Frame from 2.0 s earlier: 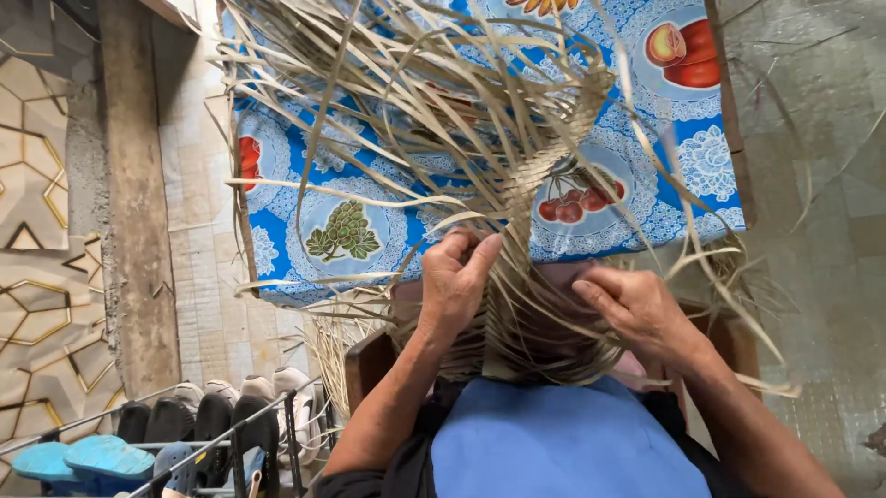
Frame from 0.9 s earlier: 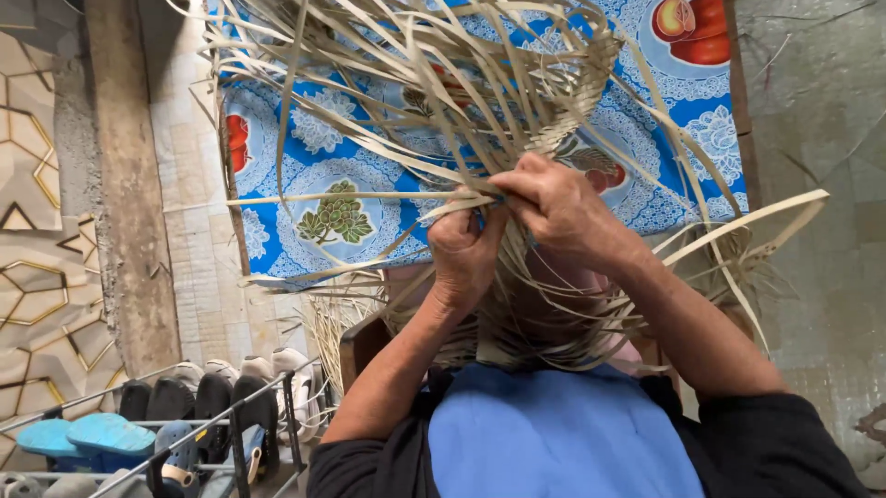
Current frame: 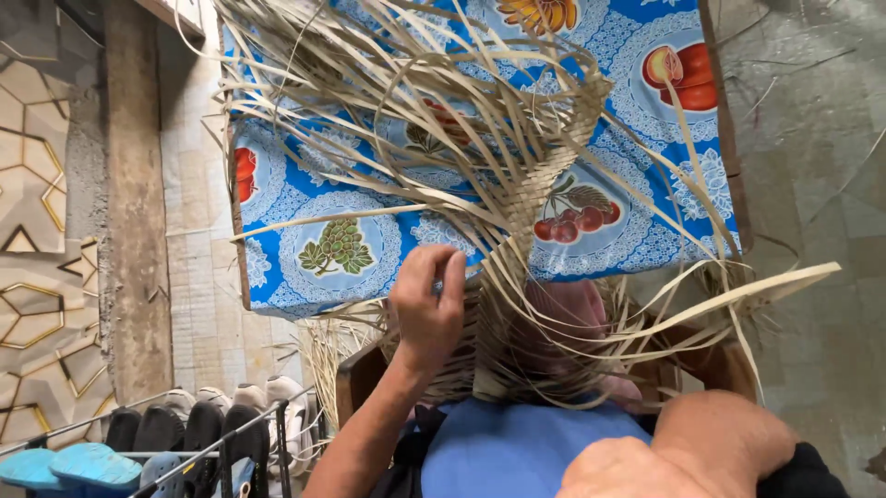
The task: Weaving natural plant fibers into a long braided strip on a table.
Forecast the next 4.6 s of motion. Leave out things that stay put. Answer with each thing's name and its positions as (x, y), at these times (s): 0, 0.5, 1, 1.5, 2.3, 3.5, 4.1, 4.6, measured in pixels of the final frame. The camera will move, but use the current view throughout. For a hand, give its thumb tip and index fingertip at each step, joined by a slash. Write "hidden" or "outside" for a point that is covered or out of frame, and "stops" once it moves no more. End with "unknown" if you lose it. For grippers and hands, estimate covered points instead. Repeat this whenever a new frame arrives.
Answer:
braided palm fiber strip with loose strands: (512, 242) (514, 242) (508, 230) (497, 233) (505, 228) (505, 226) (500, 220) (506, 214)
left hand: (462, 251)/(464, 256) (474, 206)/(481, 210) (477, 257)/(459, 266) (462, 260)/(458, 272) (468, 265)/(472, 270) (469, 257)/(469, 263) (467, 224)/(469, 215) (487, 225)/(478, 225)

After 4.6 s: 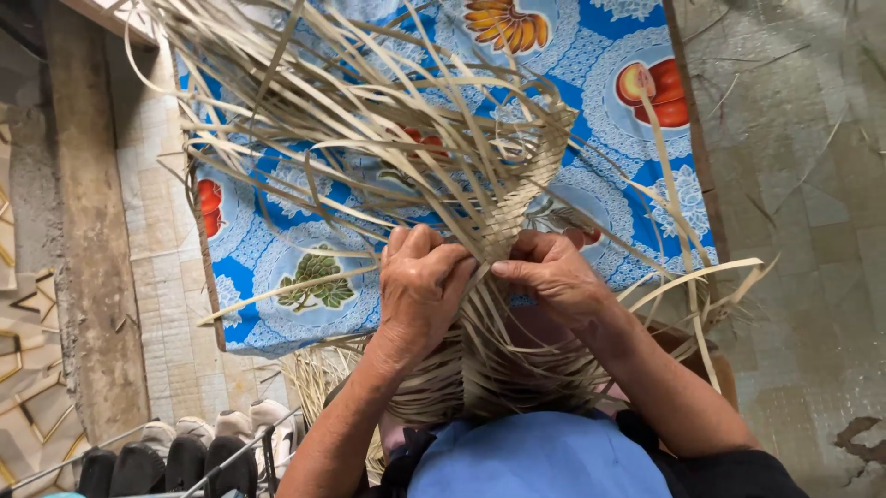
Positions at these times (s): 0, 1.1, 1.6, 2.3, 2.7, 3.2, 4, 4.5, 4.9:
left hand: (472, 260)/(463, 261) (467, 254)/(465, 257) (477, 249)/(467, 244) (483, 255)/(473, 268) (483, 260)/(471, 269) (481, 245)/(466, 248) (485, 243)/(473, 253) (487, 249)/(472, 262) (480, 243)/(470, 256)
right hand: (475, 262)/(498, 262) (492, 248)/(502, 243) (490, 253)/(502, 247) (489, 241)/(507, 248) (494, 240)/(511, 248) (478, 238)/(493, 235) (487, 232)/(502, 238) (502, 218)/(510, 226) (513, 202)/(512, 201)

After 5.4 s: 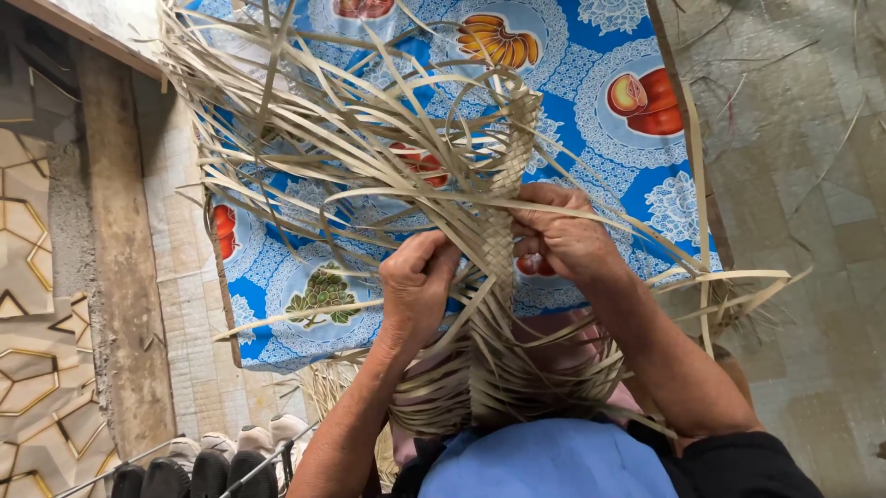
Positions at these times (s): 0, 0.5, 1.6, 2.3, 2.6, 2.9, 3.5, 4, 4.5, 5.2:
left hand: (457, 241)/(460, 246) (470, 238)/(459, 249) (473, 246)/(462, 255) (476, 237)/(460, 245) (479, 239)/(463, 247) (461, 231)/(456, 245) (473, 227)/(472, 229) (443, 237)/(445, 225) (463, 307)/(450, 310) (466, 308)/(463, 305)
right hand: (510, 201)/(516, 203) (511, 204)/(515, 200) (499, 213)/(509, 215) (491, 222)/(505, 216) (493, 220)/(508, 219) (494, 212)/(510, 216) (496, 211)/(516, 218) (506, 191)/(510, 184) (480, 286)/(481, 257) (466, 283)/(496, 277)

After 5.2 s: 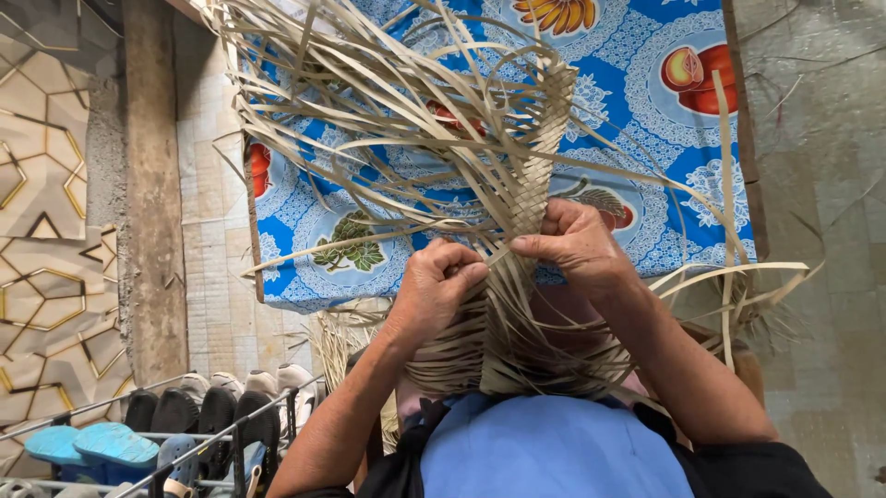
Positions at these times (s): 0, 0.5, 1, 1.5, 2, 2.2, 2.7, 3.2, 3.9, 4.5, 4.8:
left hand: (486, 267)/(483, 265) (488, 263)/(488, 264) (484, 262)/(477, 257) (487, 265)/(485, 263) (487, 267)/(483, 270) (485, 266)/(485, 268) (483, 262)/(489, 264) (493, 261)/(487, 270) (487, 263)/(483, 263) (496, 254)/(496, 255) (495, 250)/(493, 252)
right hand: (490, 238)/(521, 236) (495, 239)/(519, 231) (494, 233)/(520, 229) (490, 239)/(527, 237) (484, 258)/(520, 244) (479, 255)/(515, 242) (482, 248)/(513, 229) (480, 247)/(505, 226) (477, 255)/(473, 237) (500, 311)/(516, 309) (528, 290)/(523, 288)

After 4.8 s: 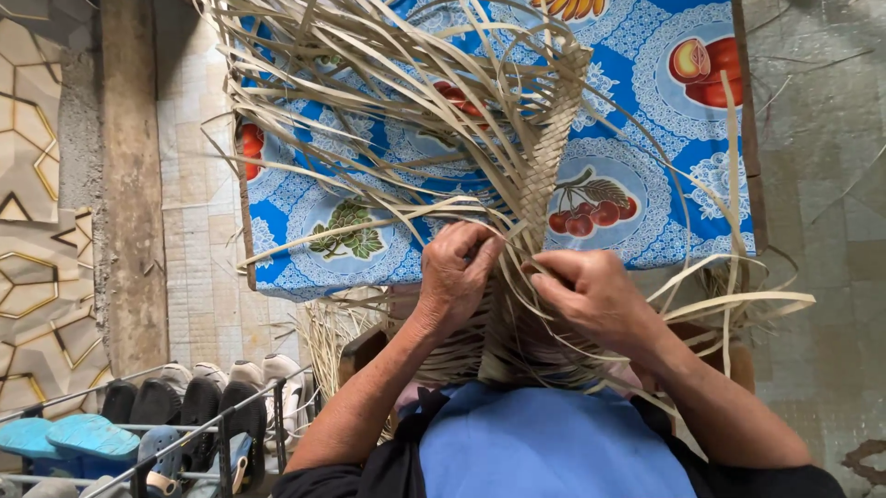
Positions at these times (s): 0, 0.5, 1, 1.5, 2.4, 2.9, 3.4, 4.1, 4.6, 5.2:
right hand: (536, 279)/(530, 276) (524, 283)/(526, 279) (525, 279)/(523, 279) (524, 242)/(507, 234) (511, 256)/(512, 257) (544, 282)/(553, 305) (525, 271)/(528, 267) (523, 231)/(510, 223) (501, 223)/(490, 222) (518, 256)/(521, 250)

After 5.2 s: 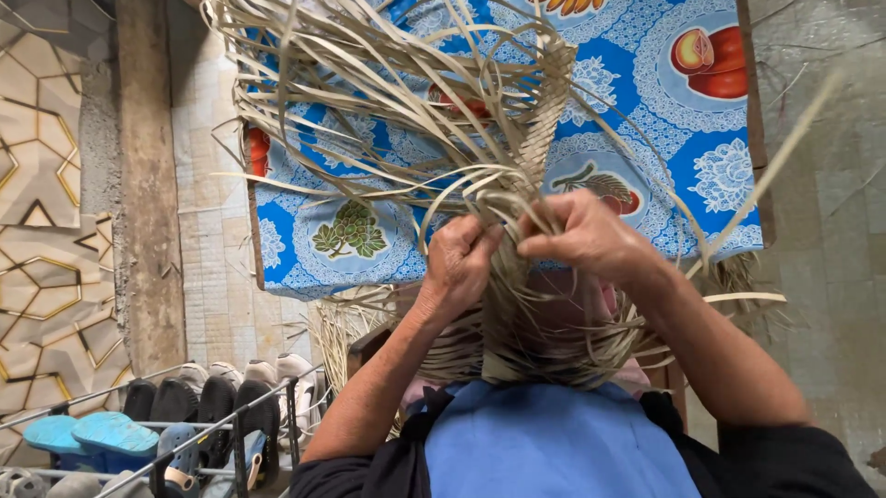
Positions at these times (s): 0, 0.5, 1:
right hand: (516, 253)/(518, 247) (556, 255)/(550, 256) (538, 259)/(529, 262)

